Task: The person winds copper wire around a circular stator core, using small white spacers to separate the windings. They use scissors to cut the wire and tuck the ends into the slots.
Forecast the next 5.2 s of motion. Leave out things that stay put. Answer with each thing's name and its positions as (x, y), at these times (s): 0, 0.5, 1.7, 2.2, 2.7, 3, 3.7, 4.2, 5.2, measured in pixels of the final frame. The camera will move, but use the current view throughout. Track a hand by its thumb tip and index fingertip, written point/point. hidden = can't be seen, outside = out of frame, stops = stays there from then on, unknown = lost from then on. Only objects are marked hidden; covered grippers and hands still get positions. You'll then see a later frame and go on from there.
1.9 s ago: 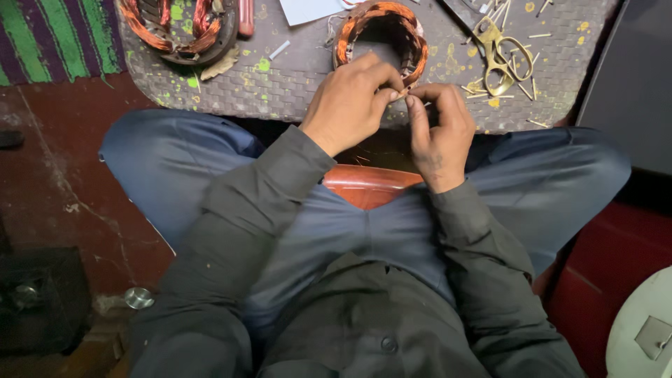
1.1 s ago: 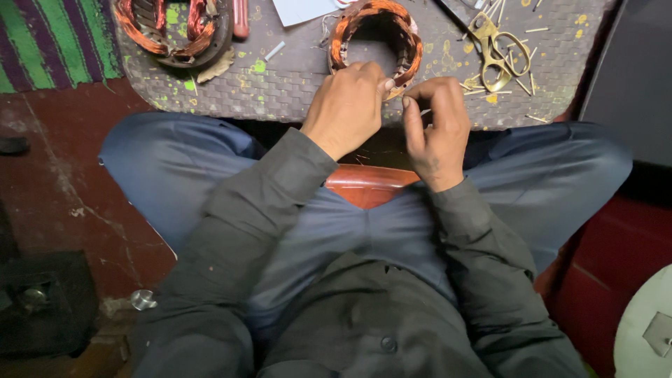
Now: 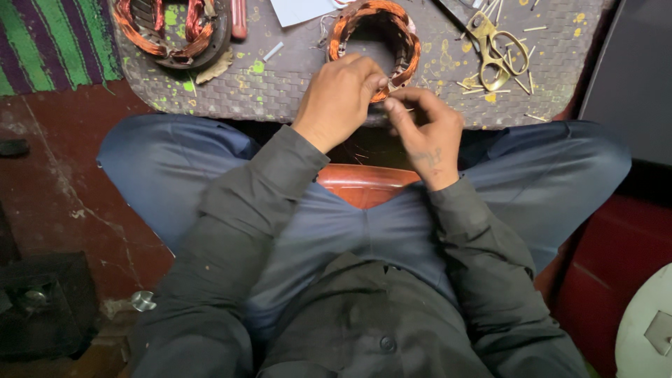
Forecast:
left hand: (381, 76)/(374, 78) (382, 78)/(373, 79) (373, 87)/(381, 37) (375, 85)/(365, 10) (377, 79)/(374, 21) (373, 80)/(375, 29) (375, 75)/(390, 31) (385, 79)/(385, 42) (394, 72)/(394, 47)
right hand: (390, 104)/(394, 97) (404, 96)/(405, 97) (402, 88)/(407, 84) (392, 96)/(395, 83) (385, 94)/(389, 82) (387, 94)/(391, 83) (398, 72)/(396, 59) (411, 59)/(412, 49) (415, 63)/(418, 58)

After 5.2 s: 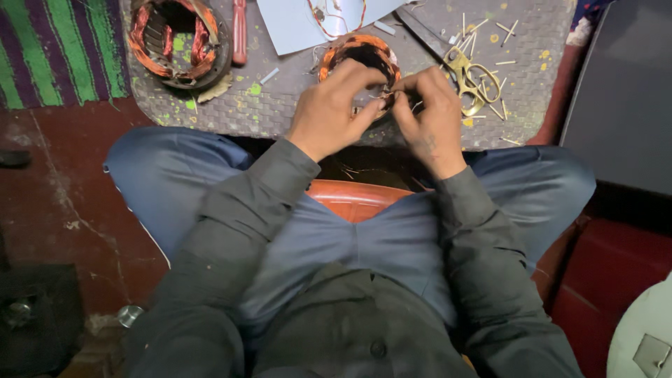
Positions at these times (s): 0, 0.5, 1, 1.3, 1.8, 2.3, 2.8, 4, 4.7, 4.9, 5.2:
left hand: (379, 104)/(379, 82) (353, 67)/(351, 61) (371, 94)/(374, 70) (369, 93)/(371, 67) (369, 92)/(376, 77) (374, 91)/(369, 90) (370, 103)/(374, 71) (387, 132)/(400, 93) (381, 110)/(383, 102) (377, 107)/(379, 100) (371, 99)/(365, 97)
right hand: (399, 96)/(402, 91) (399, 95)/(402, 93) (399, 102)/(399, 86) (392, 97)/(400, 90) (398, 96)/(404, 95) (397, 100)/(403, 98) (398, 98)/(405, 95) (396, 110)/(389, 106) (388, 113)/(395, 100) (390, 110)/(389, 100) (386, 107)/(388, 98)

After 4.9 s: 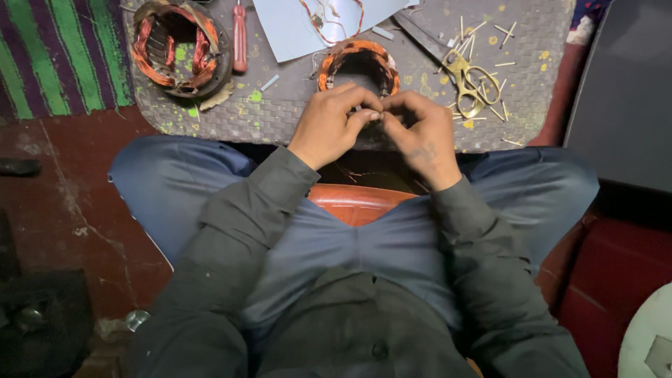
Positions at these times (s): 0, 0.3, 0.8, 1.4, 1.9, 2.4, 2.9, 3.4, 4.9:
left hand: (373, 113)/(375, 107) (366, 106)/(361, 104) (364, 89)/(353, 91) (368, 103)/(372, 82) (367, 107)/(367, 84) (364, 101)/(365, 96) (364, 101)/(367, 93) (366, 111)/(371, 71) (364, 106)/(361, 104)
right hand: (386, 117)/(385, 106) (382, 113)/(383, 105) (389, 111)/(390, 107) (389, 108)/(391, 104) (393, 103)/(393, 99) (386, 120)/(400, 119) (375, 115)/(377, 110) (375, 115)/(375, 113) (372, 118)/(373, 116)

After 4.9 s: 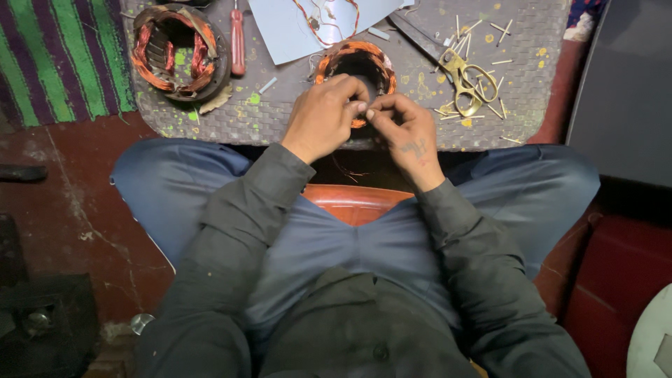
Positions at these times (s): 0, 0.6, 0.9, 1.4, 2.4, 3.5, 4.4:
left hand: (361, 103)/(358, 101) (359, 103)/(367, 95) (363, 107)/(363, 104) (367, 113)/(355, 109) (364, 103)/(369, 77) (367, 99)/(364, 88) (378, 113)/(377, 75)
right hand: (370, 115)/(371, 112) (370, 114)/(370, 111) (369, 113)/(371, 113) (371, 118)/(372, 116) (383, 108)/(380, 102) (392, 114)/(387, 113) (385, 112)/(386, 108)

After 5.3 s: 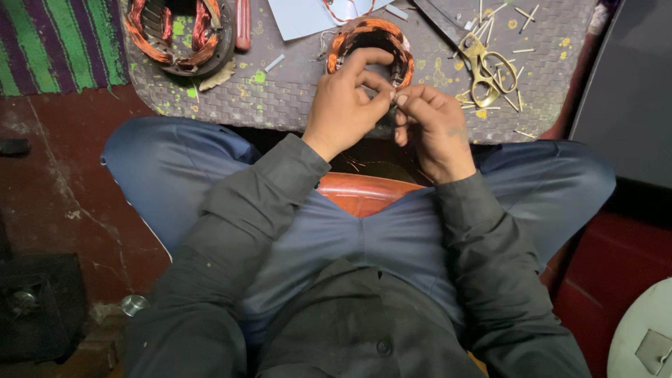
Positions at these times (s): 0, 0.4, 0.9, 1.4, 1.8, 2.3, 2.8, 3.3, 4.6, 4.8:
left hand: (387, 93)/(386, 57) (384, 87)/(383, 58) (384, 90)/(387, 61) (388, 88)/(385, 65) (387, 88)/(384, 63) (386, 87)/(391, 72) (385, 86)/(386, 68) (379, 81)/(381, 67) (374, 80)/(384, 61) (372, 87)/(385, 60)
right hand: (403, 99)/(396, 101) (398, 97)/(399, 95) (402, 95)/(398, 97) (393, 98)/(396, 94) (395, 97)/(405, 95) (399, 93)/(394, 95) (395, 98)/(391, 92) (385, 100)/(383, 95) stops

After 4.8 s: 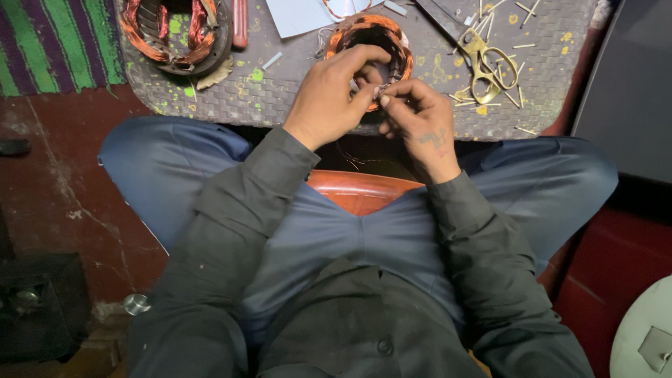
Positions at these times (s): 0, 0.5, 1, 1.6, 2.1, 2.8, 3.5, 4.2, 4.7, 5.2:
left hand: (371, 85)/(383, 57) (384, 92)/(386, 55) (377, 85)/(374, 66) (370, 84)/(375, 78) (360, 79)/(369, 65) (353, 92)/(359, 44) (362, 89)/(375, 56) (333, 58)/(341, 17) (376, 90)/(383, 57) (343, 62)/(347, 33)

